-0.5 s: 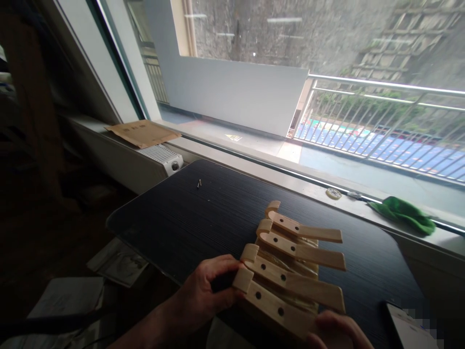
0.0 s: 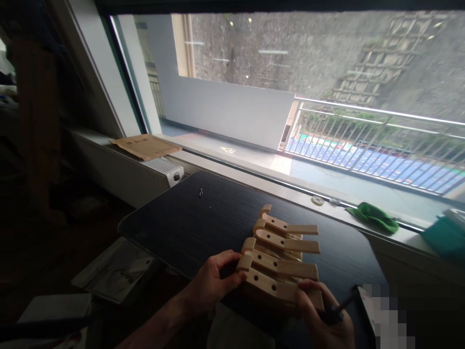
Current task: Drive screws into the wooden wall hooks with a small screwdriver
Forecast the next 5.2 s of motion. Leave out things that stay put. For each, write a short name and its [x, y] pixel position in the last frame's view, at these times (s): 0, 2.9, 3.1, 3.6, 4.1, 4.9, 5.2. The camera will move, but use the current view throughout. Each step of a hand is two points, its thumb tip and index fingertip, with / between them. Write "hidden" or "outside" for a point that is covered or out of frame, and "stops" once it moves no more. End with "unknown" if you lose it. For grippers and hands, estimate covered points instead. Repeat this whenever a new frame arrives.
wooden wall hook: [280, 289] [279, 292] [279, 292] [293, 297] stops
small black screwdriver: [339, 309] [337, 300] [335, 300] [334, 297] [333, 298] [334, 298] [336, 302]
small dark screw: [200, 195] [231, 202] [257, 235] hidden hidden hidden hidden
left hand: [247, 275]/[252, 265] [233, 205]/[235, 203] [260, 239]/[262, 234] [284, 291]/[289, 292] [279, 291]/[284, 293] [280, 291]/[276, 295] [282, 294]/[279, 296]

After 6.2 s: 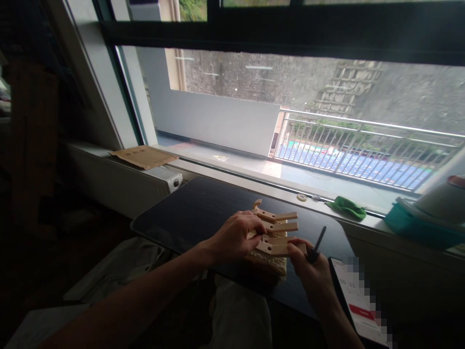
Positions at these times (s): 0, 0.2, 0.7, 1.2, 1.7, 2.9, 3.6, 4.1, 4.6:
wooden wall hook: [275, 249] [275, 256] [275, 247] [272, 254] [273, 252] [280, 250] [271, 240] stops
small black screwdriver: [316, 247] [317, 253] [317, 248] [311, 257] [318, 255] [314, 251] [289, 225] [295, 232] [295, 228]
small dark screw: hidden hidden hidden hidden hidden hidden [264, 212] [253, 215] [253, 215]
left hand: [262, 237]/[266, 238] [260, 242]/[263, 243] [260, 234]/[264, 236] [254, 244]/[261, 242] [255, 245]/[262, 243] [258, 241]/[264, 240] [263, 212]/[265, 212] [249, 214]/[251, 215] [249, 215]/[251, 215]
right hand: [290, 243]/[287, 244] [290, 250]/[288, 251] [291, 243]/[289, 244] [286, 250]/[287, 252] [291, 248]/[292, 249] [296, 243]/[295, 243] [287, 227]/[283, 225] [287, 232]/[287, 233] [289, 230]/[287, 230]

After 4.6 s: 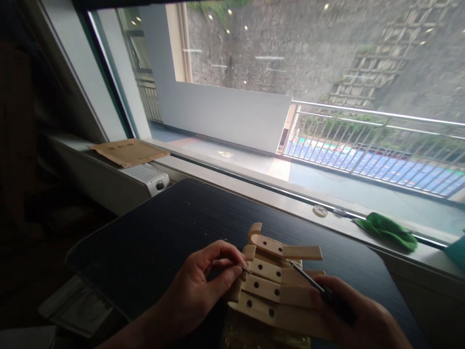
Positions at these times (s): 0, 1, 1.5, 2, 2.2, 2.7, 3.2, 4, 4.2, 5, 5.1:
wooden wall hook: [278, 315] outside outside outside outside outside outside outside outside outside outside
small black screwdriver: [325, 293] outside outside outside outside outside outside outside outside [352, 333] [348, 330]
small dark screw: [246, 269] [236, 345] outside outside outside [219, 330] outside hidden hidden hidden hidden
left hand: [240, 270]/[242, 269] outside outside outside outside [208, 333]/[216, 332] outside outside outside outside outside
right hand: [313, 299]/[307, 288] outside unknown

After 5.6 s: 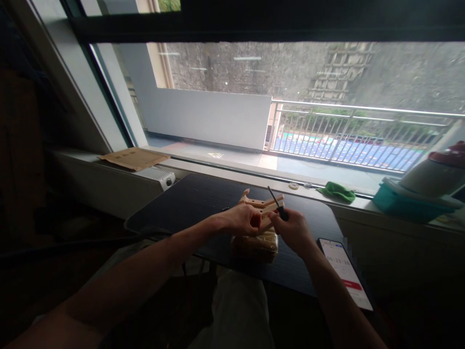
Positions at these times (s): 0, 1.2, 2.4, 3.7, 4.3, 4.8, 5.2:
wooden wall hook: [264, 225] [264, 233] [267, 239] [267, 245] stops
small black screwdriver: [279, 207] [278, 217] [280, 224] [295, 251] [274, 236] [265, 232] [260, 231]
left hand: [258, 231]/[255, 232] [255, 236]/[255, 242] [259, 239]/[256, 244] [259, 241]/[263, 240] [256, 240]/[264, 236] [258, 240]/[263, 239] [257, 240]/[260, 241]
right hand: [271, 214]/[272, 222] [273, 224]/[272, 233] [275, 231]/[274, 237] [299, 251]/[294, 248] [275, 238]/[264, 240] [270, 232]/[263, 241] [263, 232]/[264, 241]

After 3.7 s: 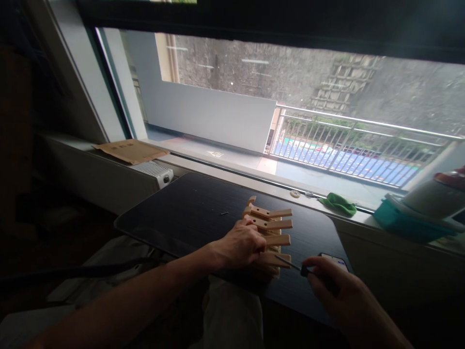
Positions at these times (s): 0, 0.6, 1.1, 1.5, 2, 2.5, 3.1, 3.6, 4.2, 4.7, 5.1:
small black screwdriver: [302, 270] [281, 252] [272, 247] [266, 245] [265, 241] [262, 242] [262, 242] stops
left hand: [262, 254]/[266, 254] [259, 253]/[267, 249] [260, 253]/[266, 253] [260, 254]/[263, 254] [258, 253]/[268, 242] [258, 253]/[258, 254] [259, 252]/[260, 250] [258, 252]/[266, 241] [256, 254]/[259, 253] [255, 257]/[253, 259] [256, 259]/[255, 257]
right hand: [308, 272]/[301, 266] [283, 256]/[270, 256] [277, 247]/[269, 257] [270, 247]/[269, 257] [266, 242]/[268, 246] [262, 247]/[266, 251] [266, 243]/[268, 253] [272, 245]/[270, 247] [265, 240]/[272, 249] stops

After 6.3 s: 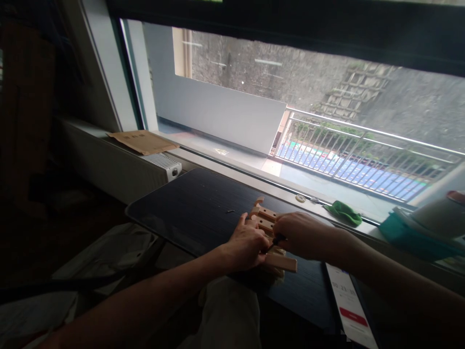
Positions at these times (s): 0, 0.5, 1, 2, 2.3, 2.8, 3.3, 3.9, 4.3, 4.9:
right hand: [282, 242]/[282, 250] [282, 241]/[280, 249] [275, 240]/[281, 249] [282, 246]/[280, 249] [273, 241]/[281, 245] [277, 242]/[279, 248] [280, 242]/[277, 245] [279, 243]/[277, 244] [274, 237]/[279, 245] [271, 240]/[278, 246]

